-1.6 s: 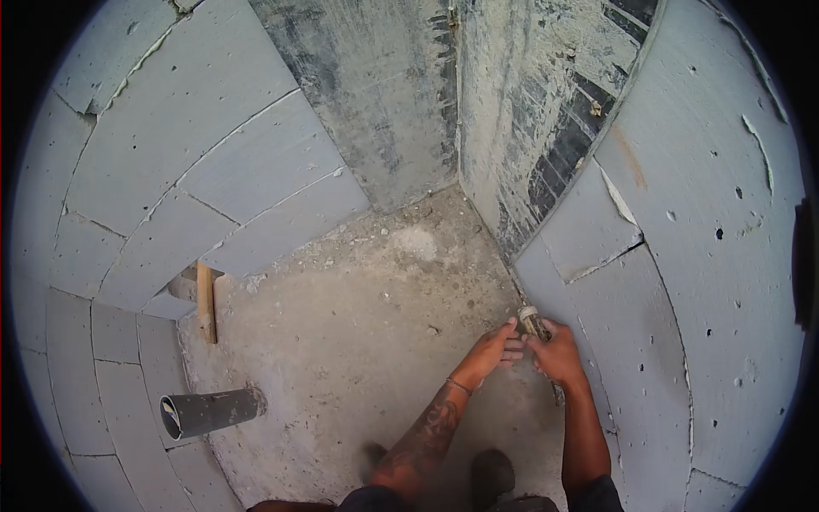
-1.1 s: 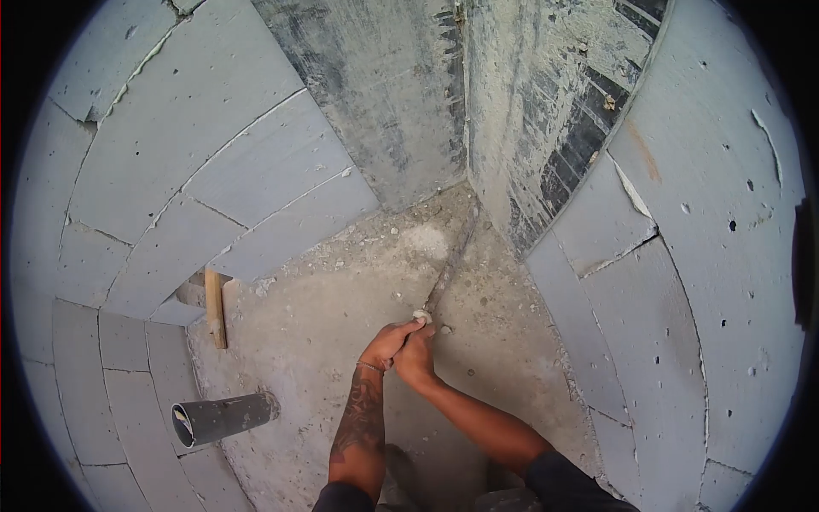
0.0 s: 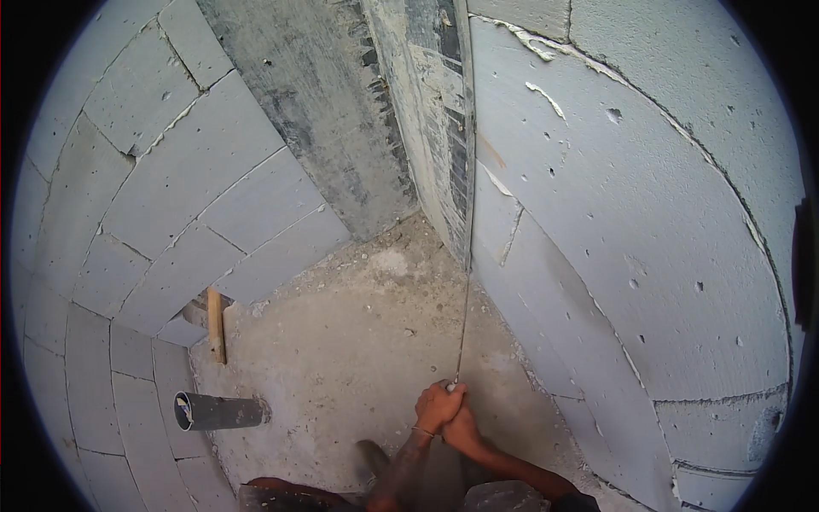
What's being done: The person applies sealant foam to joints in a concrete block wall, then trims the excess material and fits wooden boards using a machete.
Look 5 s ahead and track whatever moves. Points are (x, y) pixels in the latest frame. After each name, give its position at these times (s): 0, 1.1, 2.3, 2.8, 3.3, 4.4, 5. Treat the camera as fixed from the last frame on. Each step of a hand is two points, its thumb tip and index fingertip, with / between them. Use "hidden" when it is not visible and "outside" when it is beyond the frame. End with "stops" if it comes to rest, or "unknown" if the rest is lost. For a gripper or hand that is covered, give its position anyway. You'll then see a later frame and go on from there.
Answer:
machete with wooden handle: (461, 346) (532, 315) (521, 337) (545, 288) (505, 315) (617, 235) (420, 257)
left hand: (465, 383)/(451, 386) (569, 367)/(557, 366) (545, 383)/(546, 393) (582, 327)/(584, 343) (524, 351)/(527, 361) (672, 303)/(670, 317) (505, 355)/(528, 373)
right hand: (442, 409)/(455, 390) (560, 397)/(570, 385) (528, 427)/(546, 405) (577, 380)/(594, 361) (499, 430)/(528, 388) (663, 390)/(670, 339) (454, 484)/(505, 432)

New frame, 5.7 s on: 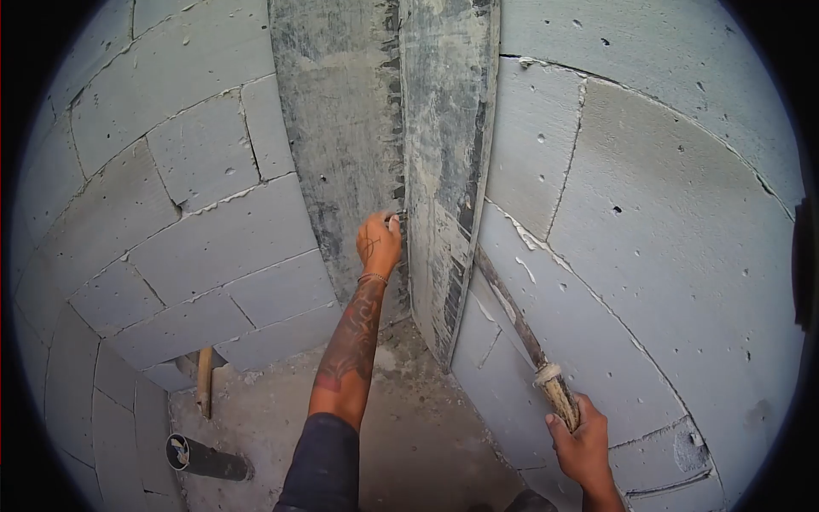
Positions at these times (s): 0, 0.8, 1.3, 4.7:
machete with wooden handle: (530, 343) (561, 268) (554, 198) hidden
left hand: (393, 221)/(390, 220) (406, 211)/(399, 212) (589, 325)/(624, 337) unknown
right hand: (554, 417)/(563, 401) (598, 443)/(614, 418) (637, 373)/(641, 349) unknown

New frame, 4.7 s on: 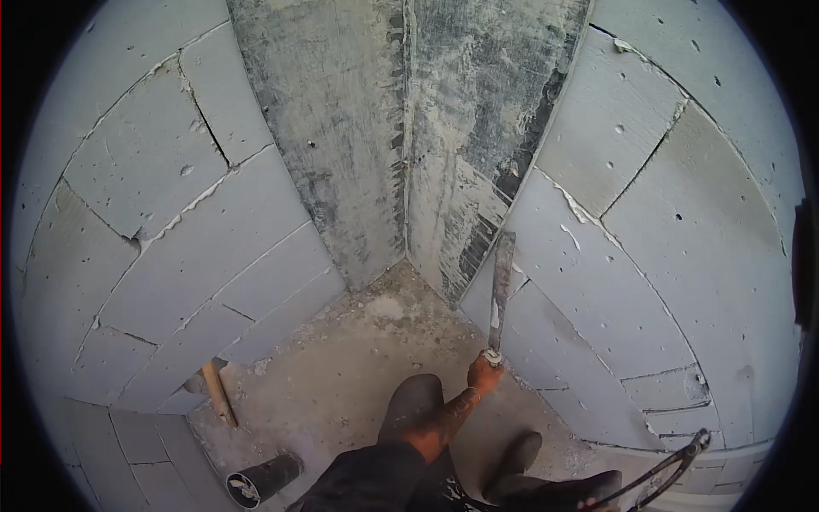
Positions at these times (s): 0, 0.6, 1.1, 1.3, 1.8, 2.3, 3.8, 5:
machete with wooden handle: hidden (453, 361) (433, 362) stops
long-handled metal pincers: hidden (426, 201) (422, 203) (421, 198) (432, 201) (436, 217) outside (678, 27)

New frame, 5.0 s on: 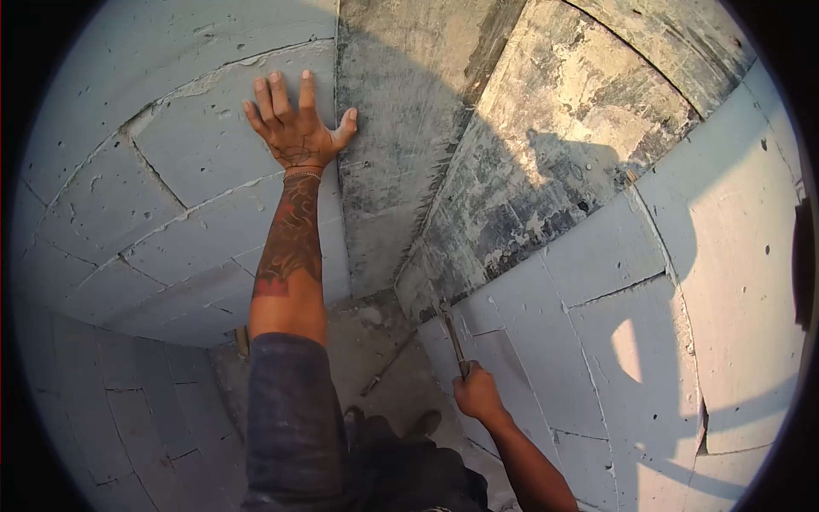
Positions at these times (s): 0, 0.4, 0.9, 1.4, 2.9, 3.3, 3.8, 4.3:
machete with wooden handle: (388, 365) (388, 365) (388, 365) (391, 358) (406, 357) stops
long-handled metal pincers: (456, 343) (431, 387) (441, 390) (425, 387) (406, 355) (384, 311) (385, 304) (381, 304)
left hand: (355, 108)/(310, 73) (359, 113)/(315, 74) (395, 369)/(384, 359) (383, 380)/(378, 375) (400, 349)/(400, 355) (379, 307)/(379, 310) (376, 302)/(376, 301) (375, 303)/(376, 300)
right hand: (462, 375)/(473, 366) (439, 410)/(434, 397) (442, 402)/(445, 395) (421, 399)/(426, 392) (407, 356)/(406, 359) (383, 313)/(381, 315) (384, 307)/(382, 308) (383, 301)/(380, 300)

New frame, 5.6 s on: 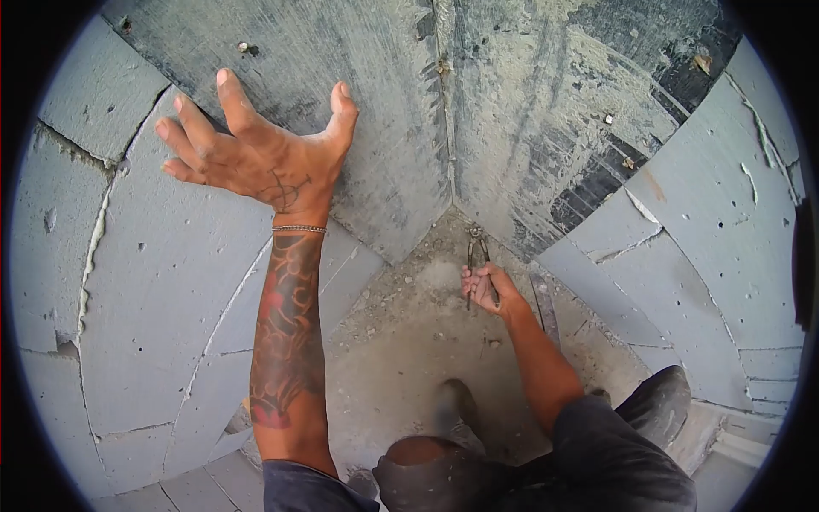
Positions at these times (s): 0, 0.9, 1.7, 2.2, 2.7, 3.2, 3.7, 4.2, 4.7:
machete with wooden handle: (550, 326) (550, 326) (550, 326) (593, 339) (608, 318) (627, 304) (626, 292) (619, 301) (614, 311)
long-handled metal pincers: (480, 264) (490, 255) (624, 373) stops
cement-stained plywood board: (576, 64) (576, 64) outside outside outside outside stops
left hand: (340, 92)/(234, 67) (269, 131)/(153, 105) (605, 200)/(580, 145) (614, 190)/(582, 126) (616, 192)/(579, 127) (635, 312)/(598, 322) (656, 310)/(650, 321) (652, 308)/(646, 315) (648, 330)/(644, 335)
right hand: (476, 265)/(468, 264) (498, 286)/(500, 277) (582, 409)/(592, 392) (607, 387)/(613, 370) (627, 359)/(621, 341) (649, 354)/(643, 335) (657, 352)/(663, 328) (647, 362)/(646, 345) (633, 376)/(637, 354)

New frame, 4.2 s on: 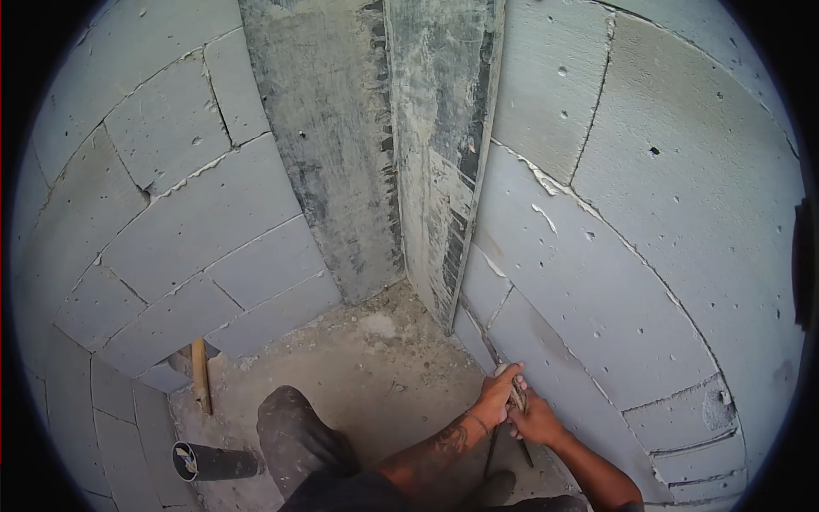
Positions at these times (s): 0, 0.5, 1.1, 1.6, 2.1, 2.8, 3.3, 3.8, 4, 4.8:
machete with wooden handle: (494, 356) (489, 361) (481, 355) (468, 361) (560, 384) (570, 279) (500, 260) (592, 253) (645, 150) hidden
cement-stained plywood board: (442, 122) (442, 122) (418, 123) (417, 123) (455, 71) stops
left hand: (520, 363)/(517, 371) (512, 379)/(509, 385) (495, 363)/(498, 369) (483, 376)/(483, 382) (597, 443)/(600, 440) (622, 316)/(622, 317) (545, 266)/(545, 277) (662, 341)/(655, 338) (763, 335)/(749, 309) unknown
right hand: (510, 411)/(517, 401) (495, 422)/(509, 410) (496, 397)/(506, 382) (477, 412)/(492, 397) (594, 475)/(597, 458) (619, 376)/(621, 366) (518, 344)/(540, 345) (644, 402)/(655, 379) (717, 412)/(722, 389) unknown

